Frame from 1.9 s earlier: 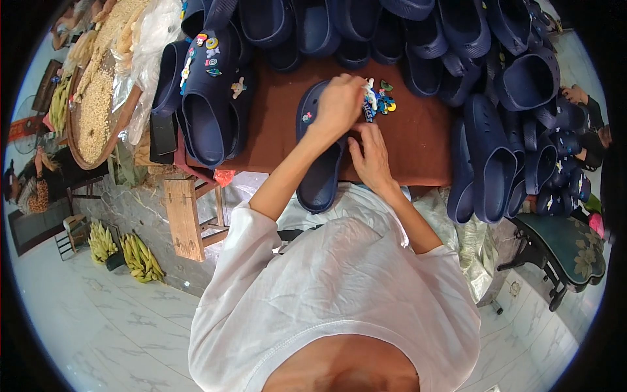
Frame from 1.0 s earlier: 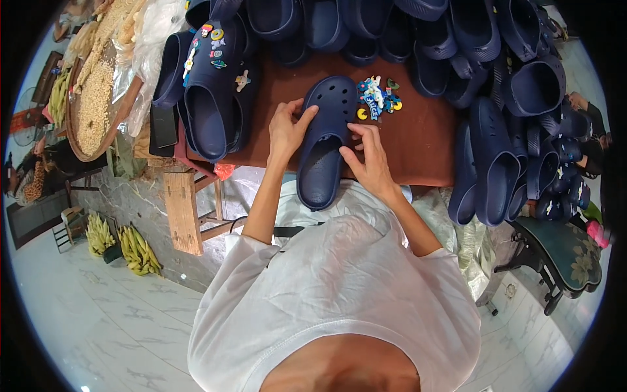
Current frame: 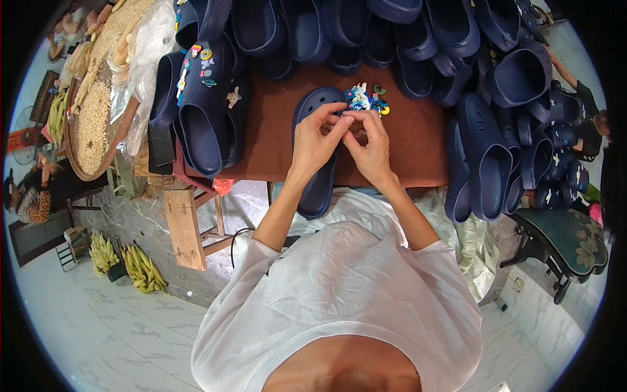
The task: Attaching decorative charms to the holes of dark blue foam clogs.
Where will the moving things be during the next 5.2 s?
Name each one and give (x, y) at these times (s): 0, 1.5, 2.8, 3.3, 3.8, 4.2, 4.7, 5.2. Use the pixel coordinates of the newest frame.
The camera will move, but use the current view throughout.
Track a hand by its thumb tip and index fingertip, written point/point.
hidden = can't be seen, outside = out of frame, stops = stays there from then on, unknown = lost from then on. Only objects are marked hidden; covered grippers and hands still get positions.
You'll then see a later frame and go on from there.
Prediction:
dark blue foam clog: (315, 153) (480, 177) (522, 151) stops
dark blue foam clog: hidden outside outside outside outside outside (295, 129) (309, 139)
blue Alice lettering charm: hidden hidden hidden hidden hidden outside (331, 82) (324, 90)
small white figure charm: hidden hidden hidden hidden hidden hidden (286, 106) (295, 116)
left hand: (347, 121)/(344, 107) (428, 171)/(440, 147) (393, 171)/(400, 157) (346, 101)/(344, 82) outside (287, 29)/(273, 8) (259, 193)/(255, 154) (292, 198)/(283, 170)
right hand: (345, 129)/(347, 114) (473, 210)/(482, 186) (539, 207)/(541, 198) (388, 109)/(386, 97) (352, 110)/(360, 87) (353, 113)/(359, 90) (350, 116)/(354, 92) (354, 116)/(353, 102)

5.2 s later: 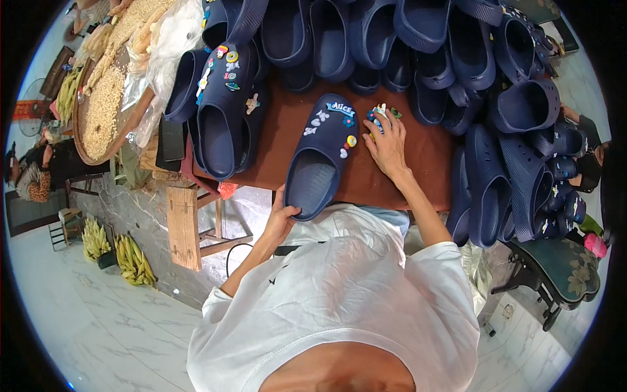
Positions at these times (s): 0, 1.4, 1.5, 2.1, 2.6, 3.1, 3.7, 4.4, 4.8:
blue Alice lettering charm: (340, 108) (346, 115) (347, 114) (344, 112) (369, 113) hidden hidden hidden hidden
left hand: (298, 210)/(291, 182) (339, 124)/(344, 106) (339, 123)/(343, 106) (339, 121)/(336, 105) (338, 120)/(328, 106) (332, 119)/(329, 114) (332, 116)/(330, 109) (343, 131)/(344, 118) (331, 134)/(320, 120)
right hand: (366, 137)/(367, 122) (347, 120)/(349, 107) (345, 118)/(349, 107) (347, 116)/(356, 111) (359, 120)/(371, 114) (357, 123)/(362, 117) (383, 127)/(385, 118) (387, 129)/(391, 119) (373, 139)/(376, 133)

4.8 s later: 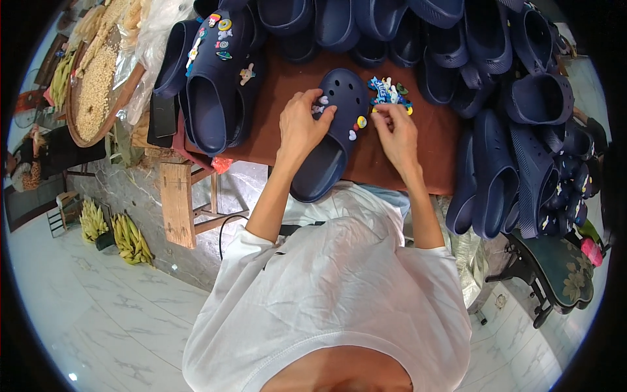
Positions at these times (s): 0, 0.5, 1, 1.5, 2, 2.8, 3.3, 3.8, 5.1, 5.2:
round yellow charm: (362, 122) hidden hidden hidden hidden hidden (361, 120) (361, 120) (376, 106) (376, 106)
left hand: (332, 107)/(320, 92) (333, 101)/(320, 93) (332, 99)/(323, 93) (328, 100)/(323, 102) (361, 93)/(358, 90) (359, 106)/(365, 92) (339, 119)/(345, 98) (340, 119)/(346, 98) unknown
right hand: (377, 115)/(381, 109) (356, 115)/(366, 128) (362, 118)/(367, 123) (366, 120)/(371, 119) (365, 121)/(372, 116) (364, 128)/(365, 117) (363, 125)/(362, 115) (362, 127)/(361, 114) (365, 128)/(368, 127) (374, 122)/(379, 119)

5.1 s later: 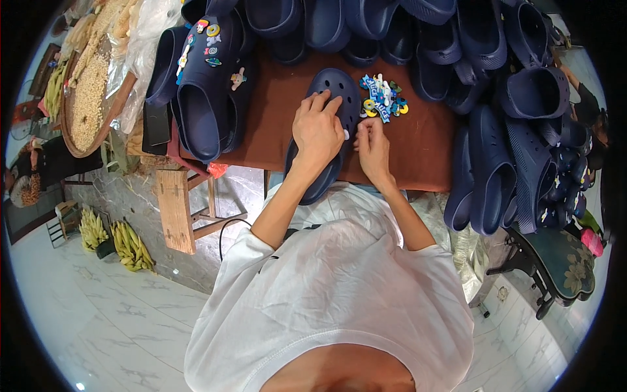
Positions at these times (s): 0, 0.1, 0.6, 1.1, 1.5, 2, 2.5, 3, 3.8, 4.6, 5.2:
dark blue foam clog: (322, 137) (322, 137) (322, 137) (322, 137) (322, 137) (322, 137) (322, 137) (322, 137) (322, 137) (321, 137) (286, 127)
dark blue clog with colorful charms: hidden hidden hidden hidden hidden hidden hidden outside outside outside (383, 141)
right hand: (358, 127)/(362, 126) (367, 121)/(372, 118) (337, 132)/(353, 134) (360, 130)/(363, 130) (366, 126)/(372, 118) (336, 143)/(342, 128) (342, 136)/(354, 117) (396, 111)/(399, 105) (467, 65)/(479, 58) outside/(505, 3) (395, 199)/(411, 165)

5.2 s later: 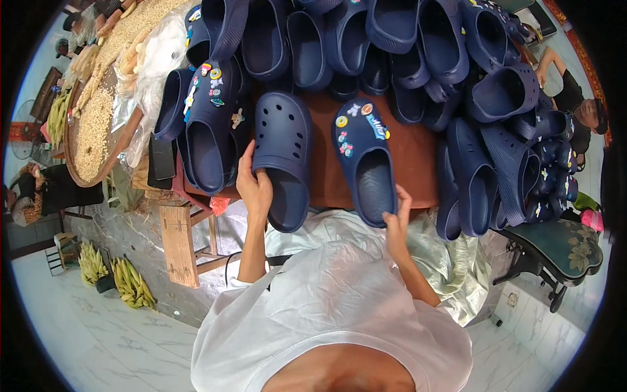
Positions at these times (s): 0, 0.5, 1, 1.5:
dark blue foam clog: (282, 159) (284, 155) (373, 172) (408, 182)
dark blue clog with colorful charms: (364, 160) (331, 160) (336, 150) (336, 150)
left hand: (256, 167)/(253, 142) (254, 157)/(252, 134) (347, 162)/(351, 137) (398, 182)/(395, 154)
right hand: (386, 216)/(397, 183) (334, 202)/(347, 179) (394, 192)/(385, 187) (418, 210)/(433, 198)

